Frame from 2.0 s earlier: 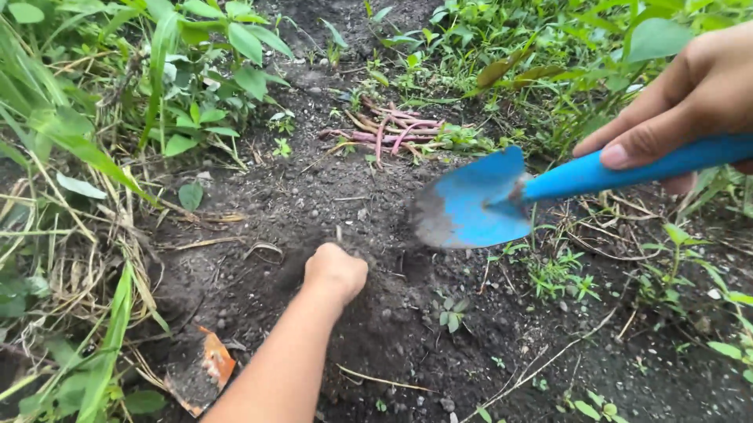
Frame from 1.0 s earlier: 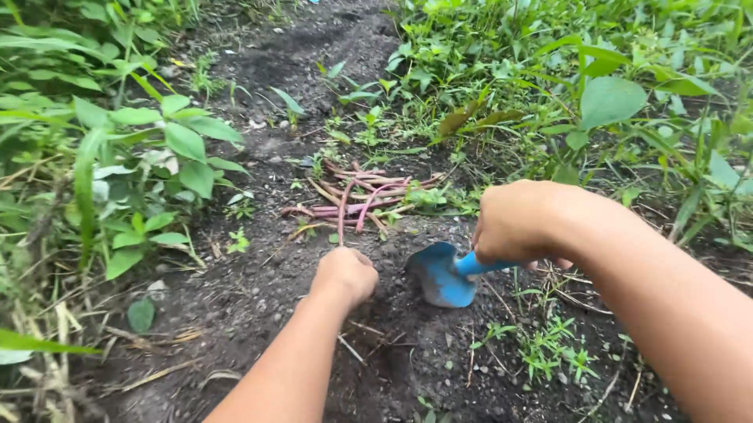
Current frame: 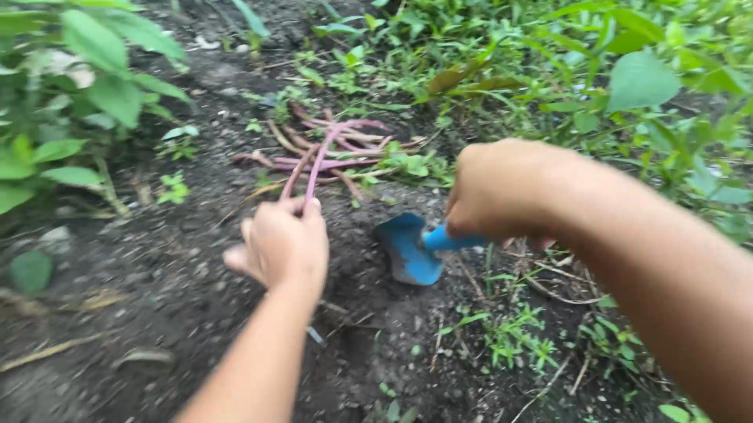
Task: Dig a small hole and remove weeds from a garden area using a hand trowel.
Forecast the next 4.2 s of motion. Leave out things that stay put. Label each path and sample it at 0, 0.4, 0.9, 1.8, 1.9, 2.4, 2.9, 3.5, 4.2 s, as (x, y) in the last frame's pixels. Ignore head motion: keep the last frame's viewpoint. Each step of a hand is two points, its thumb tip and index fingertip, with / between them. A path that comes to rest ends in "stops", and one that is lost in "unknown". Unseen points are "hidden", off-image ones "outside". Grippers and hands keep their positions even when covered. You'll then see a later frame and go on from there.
blue hand trowel: (433, 240) (429, 233) (442, 245) (401, 315) (402, 323) (491, 246) (406, 336) (544, 163) (402, 351)
curved pink stem cutting: (319, 160) (268, 233) (226, 259) (193, 285) (185, 301) (200, 284) (202, 281) (171, 292) (176, 286)
long reddish-pink stem cutting: (294, 177) (215, 265) (117, 332) (65, 399) stops
left hand: (315, 203)/(306, 208) (247, 290)/(239, 291) (214, 329)/(176, 318) (240, 321)/(236, 321) (241, 334)/(234, 328) (250, 304)/(244, 305) (246, 320)/(245, 313) (226, 334)/(226, 322) (222, 327)/(214, 316)
right hand: (452, 230)/(465, 234) (447, 213)/(473, 215) (458, 242)/(469, 237) (427, 325)/(419, 304) (437, 340)/(421, 311) (557, 265)/(533, 229) (424, 369)/(436, 348) (719, 150)/(676, 115) (451, 351)/(462, 367)

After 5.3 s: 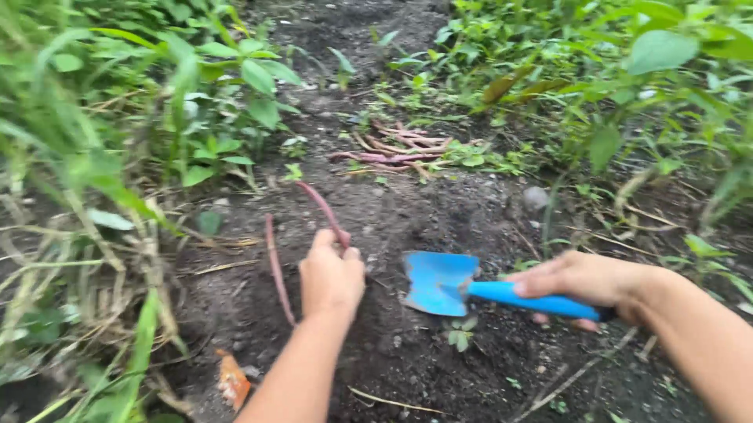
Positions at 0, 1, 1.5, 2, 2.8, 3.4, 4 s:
blue hand trowel: (480, 290) (484, 271) (498, 263) (497, 261) (471, 262) (477, 238) (459, 250)
curved pink stem cutting: (327, 213) (371, 232) (369, 236) (368, 238) (370, 241) (372, 236) (380, 242)
left hand: (352, 249)/(344, 240) (379, 275)/(373, 270) (378, 290)/(375, 281) (379, 290)/(376, 282) (375, 293)/(378, 282) (376, 291)/(374, 276) (374, 291)/(350, 273)
right hand: (514, 287)/(502, 287) (534, 275)/(514, 258) (527, 267)/(517, 259) (527, 258)/(515, 253) (503, 263)/(496, 249) (513, 252)/(502, 232) (493, 266)/(477, 246)

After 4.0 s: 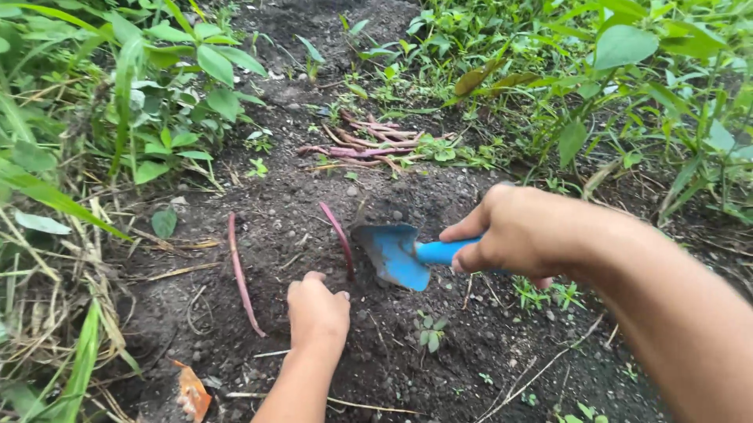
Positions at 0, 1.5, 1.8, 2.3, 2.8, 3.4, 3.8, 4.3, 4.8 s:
blue hand trowel: (428, 253) (444, 277) (450, 254) (464, 268) (558, 285) (625, 382) (611, 393) (615, 408) (644, 348)
bunch of green weeds: (544, 294) (544, 294) (544, 294) (544, 294) (544, 294) (544, 294) (544, 294) (506, 302) (469, 311)
left hand: (344, 295)/(319, 277) (334, 293)/(332, 273) (343, 297)/(331, 276) (317, 318)/(292, 318) (419, 368)/(410, 395) (517, 369)/(506, 362) (509, 335)/(512, 328) (484, 315)/(482, 316) (466, 327)/(458, 335)
right hand: (462, 269)/(447, 248) (476, 274)/(467, 262) (495, 239)/(480, 234) (513, 261)/(490, 252) (626, 292)/(591, 281) outside (667, 411)/(640, 405) outside (724, 370)/(704, 349)

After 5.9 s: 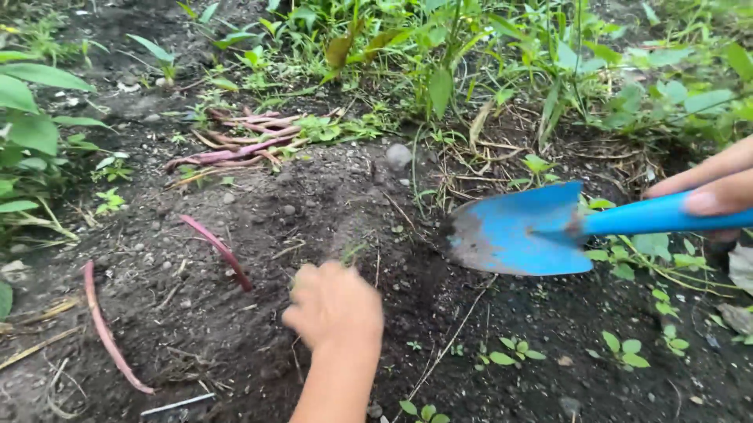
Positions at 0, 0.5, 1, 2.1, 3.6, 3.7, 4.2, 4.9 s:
blue hand trowel: (591, 223) (450, 275) (469, 273) (418, 203) (344, 210) (354, 204) (458, 230) (508, 251)
bunch of green weeds: (348, 258) (334, 269) hidden (327, 282) (325, 285) (324, 285) (341, 273) (417, 214)
left hand: (351, 277)/(334, 278) (336, 297)/(326, 290) (348, 312)/(336, 313) (313, 300)/(309, 304) (317, 303)/(313, 304) (315, 303)/(312, 306) (333, 291)/(332, 295) (420, 211)/(401, 200)
right hand: (683, 207)/(655, 198) (498, 263)/(485, 259) (516, 263)/(508, 258) (460, 205)/(448, 200) (378, 228)/(365, 202) (389, 224)/(375, 193) (506, 227)/(503, 217) (533, 250)/(531, 273)

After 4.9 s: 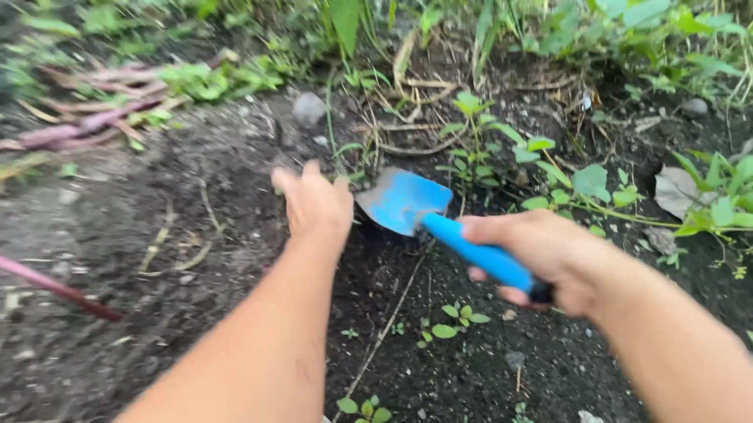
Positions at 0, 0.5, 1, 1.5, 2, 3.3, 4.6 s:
blue hand trowel: (437, 226) (421, 209) (422, 219) (515, 218) (420, 268) (491, 265) (506, 276)
bunch of green weeds: (331, 191) (373, 150) (292, 174) (263, 212) (278, 191) (413, 169) (387, 116)
left hand: (339, 179)/(317, 167) (373, 167)/(369, 166) (294, 189)/(300, 196) (282, 225)/(247, 215) (281, 223)/(271, 220) (414, 198)/(409, 192) (387, 157)/(383, 167)
right hand: (463, 223)/(463, 248) (439, 210)/(434, 221) (428, 235)/(427, 229) (557, 227)/(574, 250) (422, 300)/(427, 296) (491, 255)/(482, 287) (504, 278)/(506, 319)

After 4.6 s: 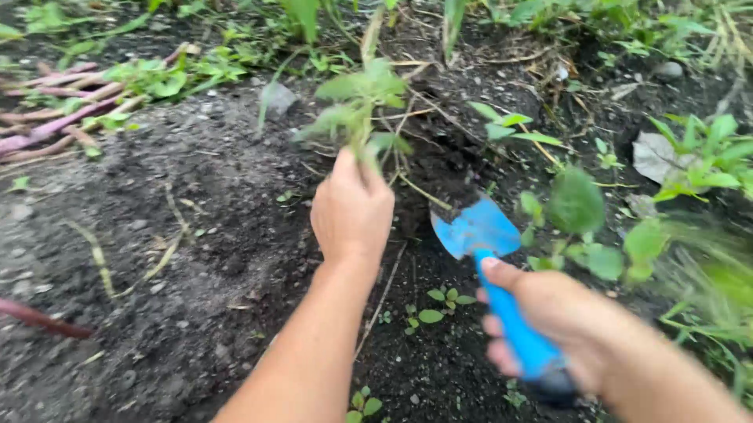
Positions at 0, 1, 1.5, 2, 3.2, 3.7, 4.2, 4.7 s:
blue hand trowel: (489, 268) (507, 235) (496, 172) (467, 207) (450, 85) (393, 114) (409, 136) (522, 122)
bunch of green weeds: (362, 115) (454, 120) (269, 164) (336, 224) (396, 122) (352, 136) (390, 234) (204, 171)
left hand: (365, 157)/(363, 166) (437, 158)/(432, 126) (278, 200)/(250, 186) (376, 299)/(287, 202) (367, 145)/(365, 121) (347, 177)/(330, 157) (369, 270)/(361, 222) (263, 219)/(191, 190)
right hand: (487, 270)/(491, 309) (499, 224)/(498, 256) (483, 209)/(505, 214) (504, 247)/(485, 216) (474, 48)/(481, 59) (409, 142)/(410, 129) (418, 165)/(421, 144) (581, 106)/(563, 115)

